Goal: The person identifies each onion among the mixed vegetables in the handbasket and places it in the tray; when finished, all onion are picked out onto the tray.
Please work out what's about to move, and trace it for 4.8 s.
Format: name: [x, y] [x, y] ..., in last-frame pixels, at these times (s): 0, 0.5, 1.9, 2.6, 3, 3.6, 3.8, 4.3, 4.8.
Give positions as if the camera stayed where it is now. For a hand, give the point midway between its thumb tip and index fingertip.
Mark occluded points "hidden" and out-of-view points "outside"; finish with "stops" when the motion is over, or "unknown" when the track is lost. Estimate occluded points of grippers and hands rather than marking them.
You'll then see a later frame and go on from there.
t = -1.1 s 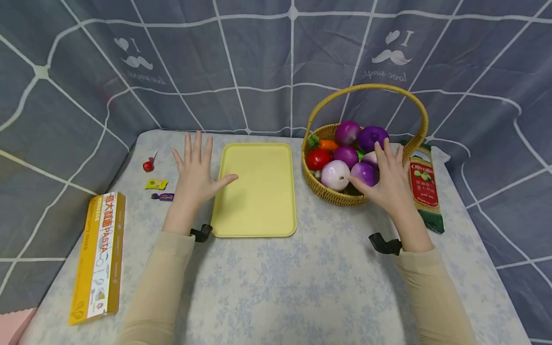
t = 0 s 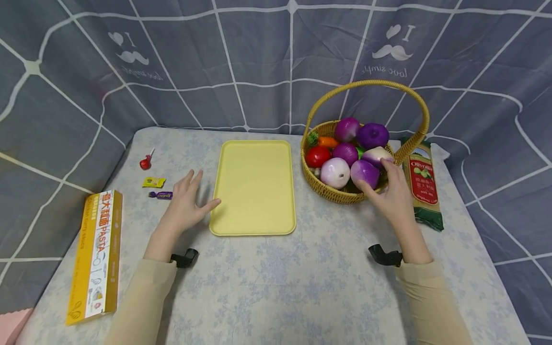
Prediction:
purple onion: [364, 173] [365, 173] [330, 163] [259, 159] [248, 157] [244, 156] [244, 159] stops
left hand: [207, 185] [213, 197] stops
right hand: [369, 170] [370, 170] [329, 160] [257, 158] [245, 156] [242, 156] [242, 157] [247, 153] [280, 159]

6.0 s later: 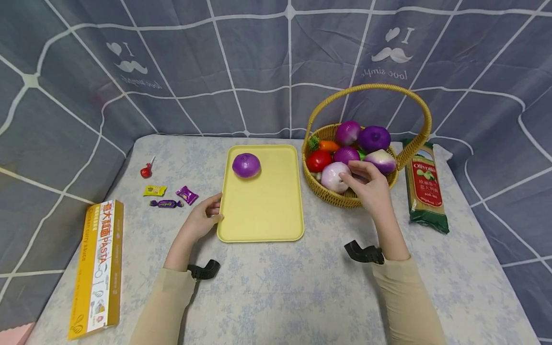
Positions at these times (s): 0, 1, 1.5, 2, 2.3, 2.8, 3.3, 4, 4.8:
white onion: [335, 177] [335, 176] [334, 177] [337, 172] [329, 166] [295, 161] [272, 167] [276, 167] [275, 163]
right hand: [343, 168] [335, 171] [334, 175] [337, 169] [329, 161] [295, 157] [271, 162] [276, 162] [277, 160]

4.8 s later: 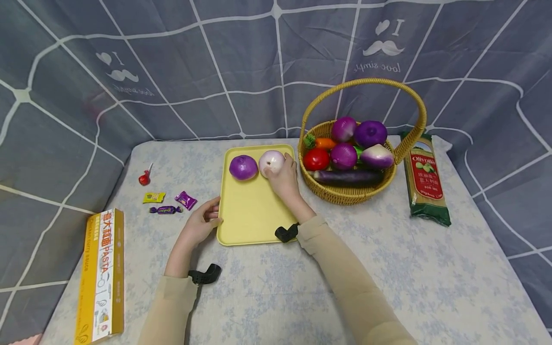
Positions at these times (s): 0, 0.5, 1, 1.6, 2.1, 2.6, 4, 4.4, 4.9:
purple and white onion: [378, 156] [378, 156] [378, 156] [376, 157] [374, 157] [371, 157] [345, 162] [305, 169] [263, 181]
right hand: [273, 161] [279, 162] [334, 154] [378, 155] [375, 155] [370, 156] [346, 162] [304, 168] [263, 179]

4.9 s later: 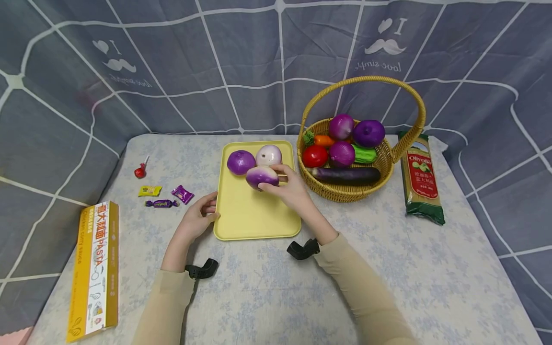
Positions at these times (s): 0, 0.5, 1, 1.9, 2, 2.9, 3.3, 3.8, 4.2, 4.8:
purple and white onion: [262, 177] [247, 182] stops
right hand: [262, 175] [248, 178] [246, 178] [252, 174] [255, 173] [340, 149] [347, 147] [342, 149] stops

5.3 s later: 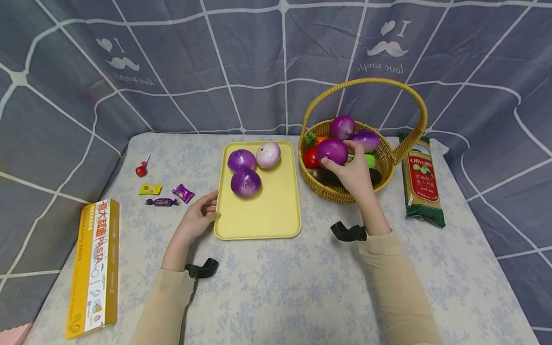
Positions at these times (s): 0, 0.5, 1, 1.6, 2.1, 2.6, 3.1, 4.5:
magenta onion: [332, 153] [293, 162] [274, 172] [273, 177] stops
right hand: [333, 150] [295, 159] [274, 169] [272, 173] [272, 171] [274, 172] [297, 161] [365, 140]

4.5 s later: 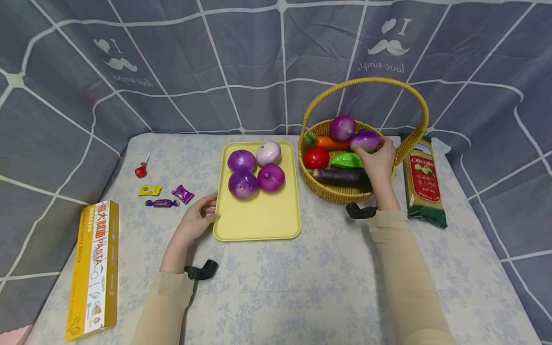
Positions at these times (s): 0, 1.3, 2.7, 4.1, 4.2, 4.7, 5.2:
dark purple onion: [366, 141] [361, 140] [267, 204] [251, 214] stops
right hand: [365, 140] [359, 139] [265, 204] [248, 213] [249, 214] [249, 213] [256, 206]

